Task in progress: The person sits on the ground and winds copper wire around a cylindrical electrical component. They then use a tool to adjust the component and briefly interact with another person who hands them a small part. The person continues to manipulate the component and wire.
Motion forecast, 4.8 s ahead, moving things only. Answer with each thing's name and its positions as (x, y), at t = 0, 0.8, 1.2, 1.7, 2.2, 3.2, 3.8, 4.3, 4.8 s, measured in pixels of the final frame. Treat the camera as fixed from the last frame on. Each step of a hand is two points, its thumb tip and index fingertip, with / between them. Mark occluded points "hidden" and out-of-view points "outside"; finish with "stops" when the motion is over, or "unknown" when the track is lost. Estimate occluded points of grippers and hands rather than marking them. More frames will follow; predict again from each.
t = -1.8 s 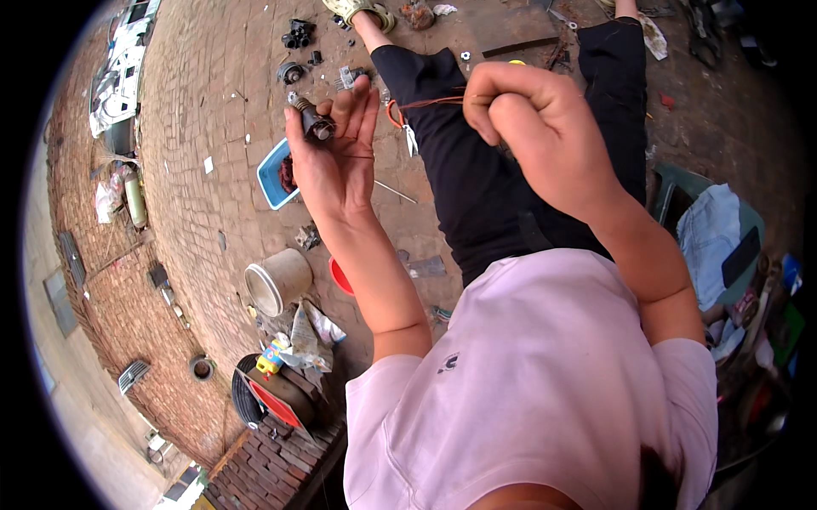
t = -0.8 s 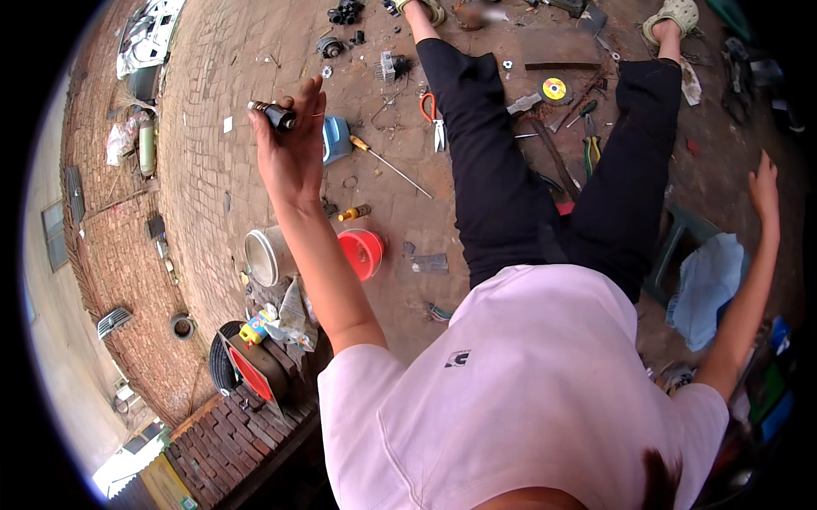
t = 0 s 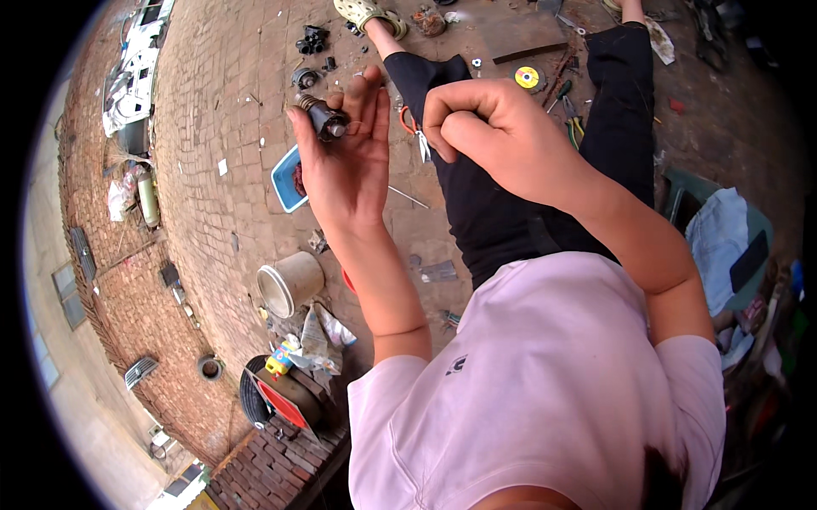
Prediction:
cylindrical metal solenoid valve: (322, 117) (233, 209) (244, 177) (337, 129) (336, 156) (300, 178) (369, 144) (283, 232) (316, 181)
thin copper wire: (398, 108) (479, 112) (622, 68) (383, 111) (441, 117) (336, 148) (411, 152) (478, 146) (346, 148)
left hand: (278, 121)/(326, 101) (221, 207)/(233, 188) (229, 176)/(249, 151) (309, 134)/(352, 109) (311, 157)/(341, 140) (279, 183)/(308, 167) (339, 143)/(378, 135) (270, 231)/(286, 207) (293, 183)/(317, 165)

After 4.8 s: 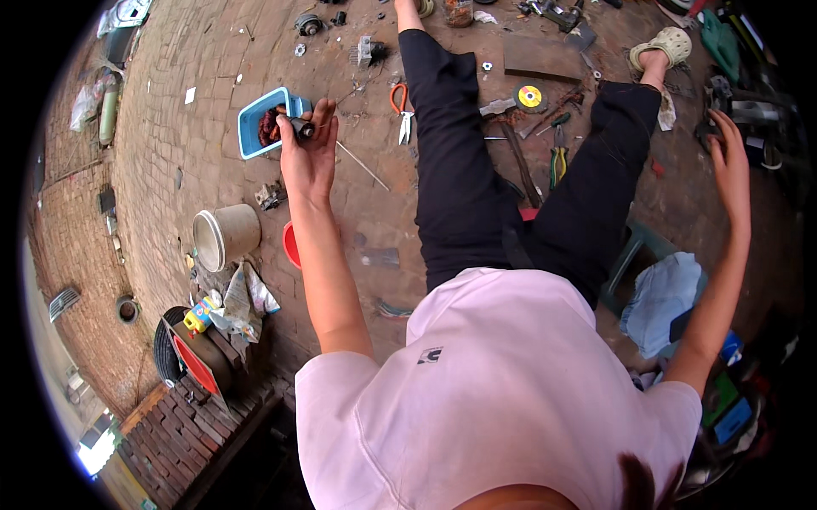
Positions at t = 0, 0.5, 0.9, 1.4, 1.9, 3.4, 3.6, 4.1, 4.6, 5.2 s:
cylindrical metal solenoid valve: (299, 127) (352, 117) (300, 142) (260, 173) (288, 137) (412, 99) (411, 99) (425, 97) (425, 59) (476, 76)
thin copper wire: (351, 102) (386, 136) (497, 113) (478, 172) hidden hidden hidden hidden hidden hidden
left hand: (274, 123)/(306, 111) (322, 111)/(374, 106) (273, 137)/(304, 128) (242, 164)/(261, 151) (278, 122)/(299, 113) (391, 83)/(424, 103) (393, 80)/(420, 111) (400, 74)/(437, 110) (448, 56)/(465, 17) (514, 132)/(464, 28)
right hand: (717, 145)/(714, 117) (405, 153)/(398, 132) (657, 142)/(655, 151) (778, 244)/(775, 238) (705, 172)/(696, 169) (604, 167)/(591, 167) (601, 166)/(588, 167) (600, 165)/(587, 165) (601, 169)/(588, 167) (606, 172)/(592, 169)

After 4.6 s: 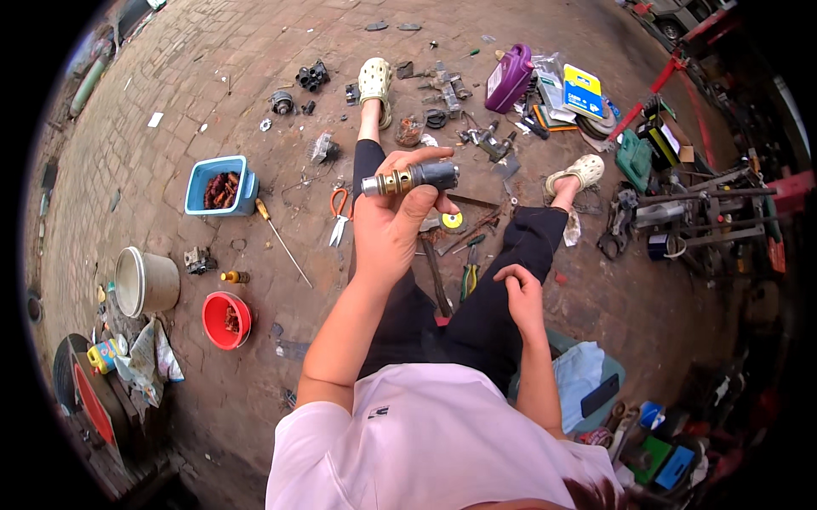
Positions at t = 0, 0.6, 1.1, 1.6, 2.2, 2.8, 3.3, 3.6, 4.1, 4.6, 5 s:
cylindrical metal solenoid valve: (411, 180) (447, 201) (426, 196) (393, 201) (299, 275) (293, 284) stops
thin copper wire: hidden hidden hidden hidden hidden hidden (478, 300) (434, 292) (419, 293) (450, 303) (467, 326)
left hand: (436, 184)/(444, 155) (466, 242)/(452, 168) (440, 224)/(430, 173) (397, 222)/(403, 181) (300, 279)/(299, 272) (357, 257)/(374, 269) (407, 238)/(411, 230) (338, 240)/(344, 233) (264, 223)/(268, 213) (241, 236)/(244, 225) (253, 245)/(255, 240)
right hand: (510, 278)/(500, 277) (514, 280)/(503, 278) (512, 278)/(501, 277) (510, 275)/(499, 275) (507, 266)/(495, 268) (493, 270)/(482, 272) (493, 306)/(490, 293) (515, 325)/(511, 320) (536, 330)/(537, 327) (564, 323)/(585, 308) (526, 317)/(531, 302)

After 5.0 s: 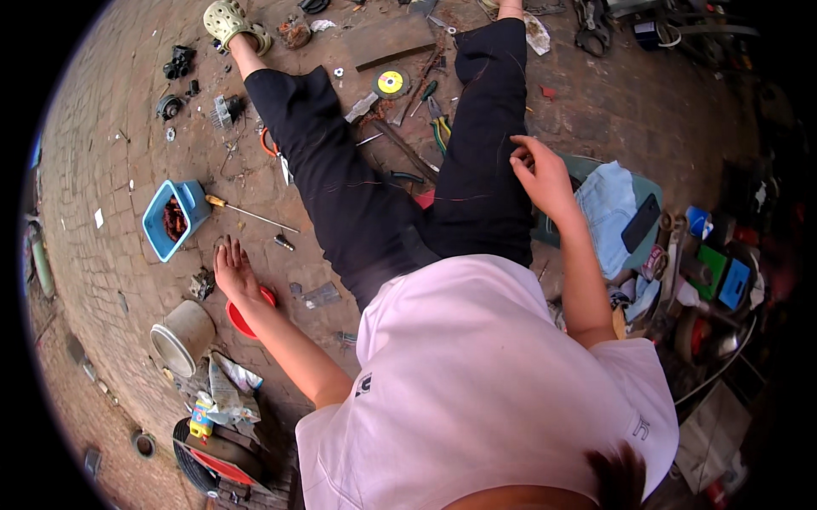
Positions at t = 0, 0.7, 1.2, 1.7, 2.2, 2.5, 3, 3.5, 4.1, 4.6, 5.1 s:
thin copper wire: (453, 199) (401, 177) (441, 188) (369, 137) (425, 148) (413, 169) (407, 166) (413, 113) (423, 138) (424, 165) (430, 116)
left hand: (218, 250)/(219, 242) (299, 164)/(291, 150) (346, 127)/(343, 128) (369, 142)/(365, 130) (410, 172)/(408, 165) (407, 173)/(404, 169) (398, 156)/(398, 162) (405, 127)/(403, 129) (417, 149)/(415, 145) (413, 153)/(418, 162) (411, 150)/(419, 157)
right hand: (517, 161)/(517, 141) (494, 152)/(491, 131) (476, 157)/(470, 142) (386, 138)/(380, 131) (440, 125)/(433, 117) (428, 162)/(421, 145) (418, 166)/(409, 166) (442, 118)/(426, 110) (439, 130)/(424, 128) (445, 173)/(433, 176) (474, 90)/(461, 77)

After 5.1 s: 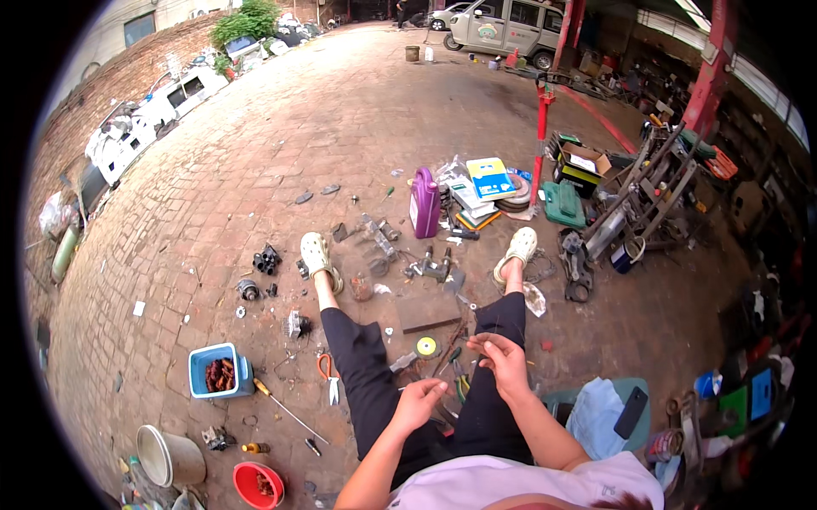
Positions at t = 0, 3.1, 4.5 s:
thin copper wire: (457, 363) (492, 315) (448, 389)
left hand: (444, 385)/(448, 391) outside/(200, 508) (415, 390)/(424, 394)
right hand: (484, 346)/(477, 338) (502, 300)/(498, 300) (478, 380)/(476, 382)

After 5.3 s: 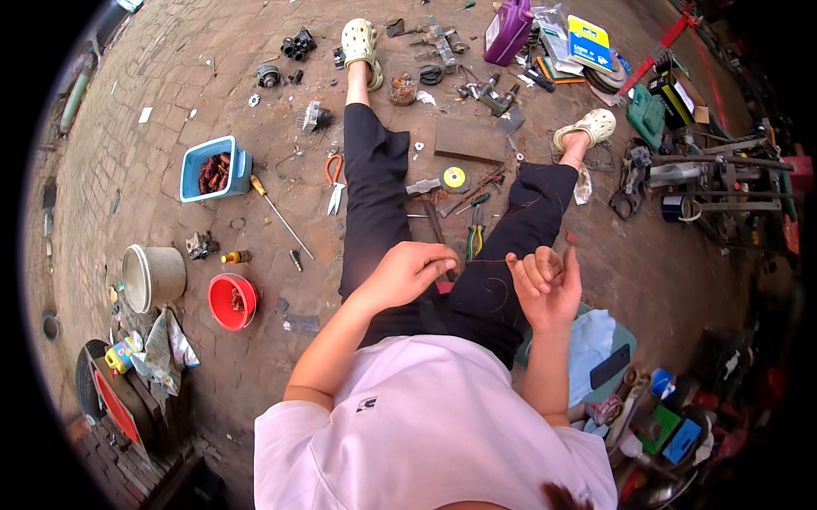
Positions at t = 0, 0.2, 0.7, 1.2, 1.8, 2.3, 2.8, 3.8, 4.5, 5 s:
thin copper wire: (485, 261) (493, 258) (482, 270) (473, 250) (473, 273) (513, 239) (524, 245) (539, 257) (516, 267) (496, 288)
left hand: (449, 264)/(452, 264) (458, 280)/(463, 282) (457, 277)/(461, 280) (458, 275)/(463, 274) (448, 269)/(452, 267) (433, 263)/(436, 266) (409, 259)/(412, 264) (511, 299)/(513, 307) (468, 269)/(474, 264) (460, 249)/(465, 250)
right hand: (574, 242)/(552, 278) (549, 272)/(521, 218) (501, 280)/(511, 225) (469, 275)/(489, 244) (488, 280)/(497, 290) (611, 257)/(603, 204) (649, 261)/(638, 246) (565, 253)/(574, 214) (545, 274)/(535, 274) (505, 312)/(504, 321)

